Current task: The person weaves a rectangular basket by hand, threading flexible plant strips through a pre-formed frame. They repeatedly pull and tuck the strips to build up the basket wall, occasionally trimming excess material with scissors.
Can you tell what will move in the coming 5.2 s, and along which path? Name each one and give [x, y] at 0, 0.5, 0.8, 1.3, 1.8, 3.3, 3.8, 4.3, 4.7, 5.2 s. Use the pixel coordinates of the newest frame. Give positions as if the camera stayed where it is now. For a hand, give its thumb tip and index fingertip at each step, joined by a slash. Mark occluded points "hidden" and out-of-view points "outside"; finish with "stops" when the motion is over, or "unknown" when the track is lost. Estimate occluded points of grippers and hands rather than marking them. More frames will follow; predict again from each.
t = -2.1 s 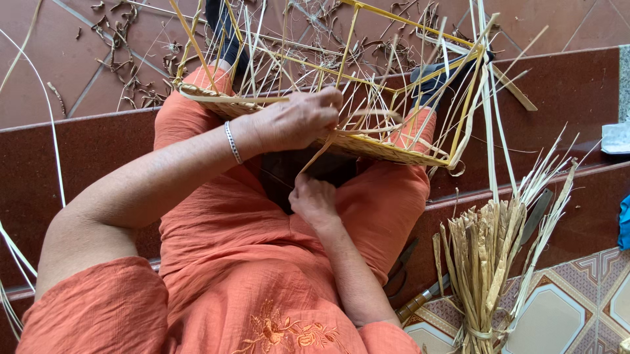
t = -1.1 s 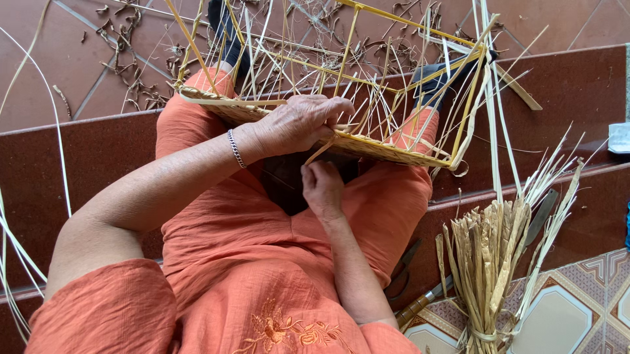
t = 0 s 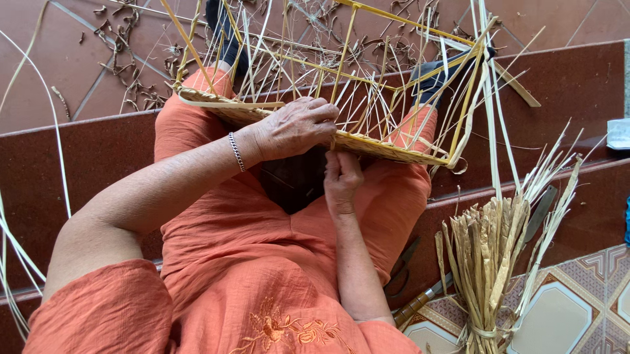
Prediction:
flat tan weaving strip: [332, 147] [330, 180] [351, 208] [391, 214] [347, 189] [376, 137] [338, 119] [346, 114] [324, 153] [331, 148]
left hand: [325, 141]/[330, 132] [326, 145]/[337, 132] [326, 141]/[335, 133] [329, 132]/[333, 127] [341, 155]/[365, 145] [337, 121]/[340, 112] [333, 127]/[339, 124] [337, 121]/[335, 120] [335, 114]/[345, 118] [330, 133]/[353, 107]
right hand: [329, 151]/[333, 155] [324, 199]/[333, 185] [352, 239]/[347, 226] [434, 270]/[422, 241] [358, 217]/[331, 236] [341, 152]/[343, 136] [336, 140]/[344, 136] [331, 144]/[338, 145] [305, 200]/[305, 195] [324, 154]/[326, 155]

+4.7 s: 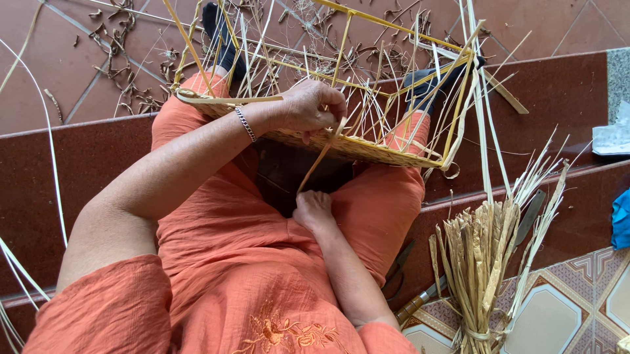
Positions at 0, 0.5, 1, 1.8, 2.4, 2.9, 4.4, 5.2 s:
flat tan weaving strip: [320, 157] [326, 152] [330, 160] [353, 213] [433, 258] [378, 263] [377, 111] [371, 148]
left hand: [330, 119]/[340, 123] [326, 137]/[349, 113] [326, 142]/[329, 133] [323, 146]/[335, 136] [347, 128]/[348, 119] [332, 125]/[333, 117] [341, 132]/[342, 127] [342, 140]/[345, 131]
right hand: [300, 204]/[300, 199] [319, 159]/[321, 159] [325, 168]/[331, 175] [363, 245]/[363, 234] [461, 281]/[442, 264] [415, 246]/[401, 248] [333, 165]/[348, 146] [336, 167]/[345, 149]

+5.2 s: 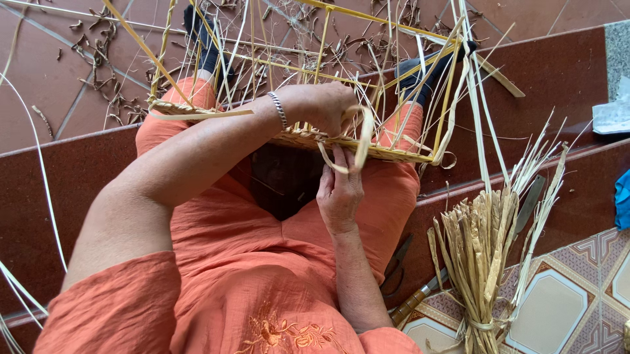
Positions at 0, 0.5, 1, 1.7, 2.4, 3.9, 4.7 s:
flat tan weaving strip: [363, 144] [357, 136] [322, 164] [312, 175] [308, 171] [365, 233] [355, 144]
left hand: [333, 137]/[336, 128] [331, 133]/[327, 126] [328, 122]/[336, 126] [336, 139]/[336, 131] [333, 130]/[330, 133] [339, 116]/[344, 93] [334, 120]/[331, 117]
right hand: [328, 165]/[336, 147] [330, 148]/[338, 153] [308, 207]/[312, 204] [321, 163]/[324, 160] [286, 195]/[294, 208] [388, 232]/[374, 239] [337, 161]/[338, 145]

